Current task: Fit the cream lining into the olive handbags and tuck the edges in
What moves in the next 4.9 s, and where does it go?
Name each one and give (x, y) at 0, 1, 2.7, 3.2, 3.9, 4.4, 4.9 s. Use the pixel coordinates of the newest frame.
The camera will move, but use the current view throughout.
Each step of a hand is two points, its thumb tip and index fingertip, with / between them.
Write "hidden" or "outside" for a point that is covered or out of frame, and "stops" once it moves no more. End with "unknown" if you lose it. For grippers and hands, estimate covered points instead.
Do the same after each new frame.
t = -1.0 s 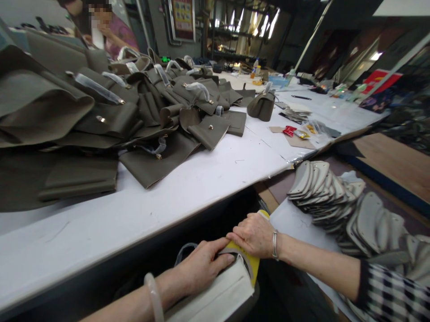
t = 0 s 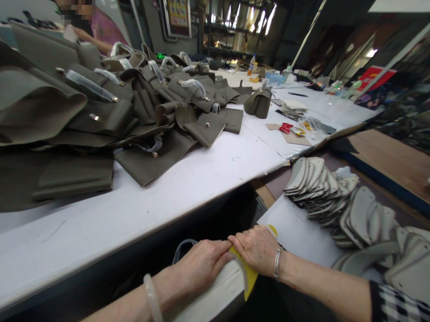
olive handbag with cream lining: (205, 300) (199, 292) hidden hidden (204, 288) (211, 282) (216, 283)
yellow notched scraper tool: (250, 267) (254, 247) (138, 300) (121, 315) (121, 315) (128, 314) (132, 317)
left hand: (233, 254)/(232, 265) (232, 254)/(237, 257) unknown
right hand: (231, 237)/(240, 248) (240, 249)/(235, 235) (104, 305)/(136, 286) outside/(116, 307) outside/(112, 315) outside/(118, 310) outside/(125, 308)

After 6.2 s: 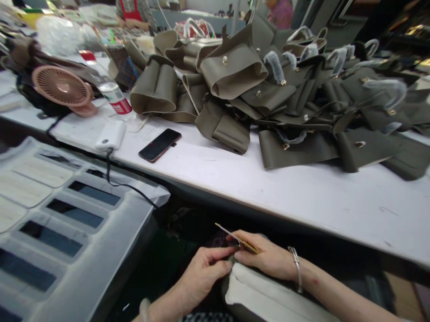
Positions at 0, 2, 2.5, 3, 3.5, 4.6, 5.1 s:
olive handbag with cream lining: (279, 301) (285, 297) (285, 297) (286, 299) (291, 305) (291, 313) (298, 308)
yellow notched scraper tool: (246, 245) hidden hidden outside outside hidden (251, 321)

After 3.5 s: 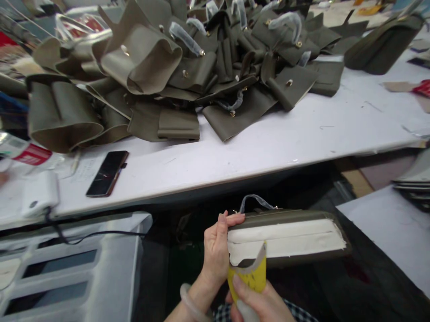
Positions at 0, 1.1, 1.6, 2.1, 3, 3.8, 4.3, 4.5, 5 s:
yellow notched scraper tool: (247, 286) hidden (257, 274) (285, 208) (318, 134) (298, 137) stops
left hand: (222, 213)/(244, 218) (226, 217)/(244, 224) (243, 217)/(244, 221) (227, 268)/(224, 228) (231, 267)/(223, 227) (224, 258)/(220, 227) (225, 250)/(222, 224) (226, 255)/(223, 225) (224, 249)/(225, 224)

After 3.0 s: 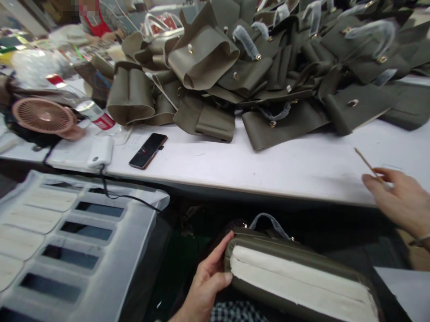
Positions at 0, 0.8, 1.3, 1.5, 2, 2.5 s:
yellow notched scraper tool: (375, 174) (347, 170) stops
left hand: (231, 278)/(232, 235) (226, 266)/(229, 234) (228, 259)/(232, 232) (228, 264)/(233, 233) (228, 257)/(234, 233) (230, 249)/(238, 230)
right hand: (363, 176)/(370, 173) (356, 202)/(351, 194) (365, 259)/(333, 252) (376, 270)/(340, 258) (370, 268)/(338, 258) (374, 270)/(338, 259)

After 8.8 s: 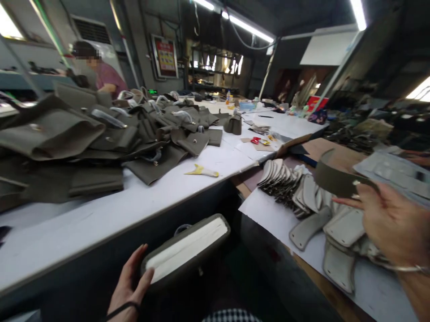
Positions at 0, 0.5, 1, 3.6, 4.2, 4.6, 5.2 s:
olive handbag with cream lining: (188, 250) (187, 237) stops
olive base panel with metal feet: (343, 179) (192, 267) (189, 246) (191, 243) (187, 245) stops
right hand: (362, 185)/(349, 184) (231, 229)/(227, 237) (219, 216)/(225, 226) (221, 216)/(228, 226) (218, 213)/(226, 224) (220, 213)/(228, 224) (220, 216)/(227, 220)

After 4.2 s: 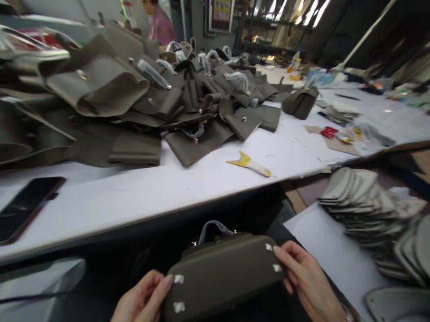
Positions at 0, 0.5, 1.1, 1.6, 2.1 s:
olive handbag with cream lining: (218, 241) (218, 241) (218, 241) (229, 245) (222, 249)
right hand: (277, 246)/(283, 262) (278, 245)/(283, 261) (277, 248)/(282, 252) (282, 257)/(265, 244) (220, 305)/(218, 260)

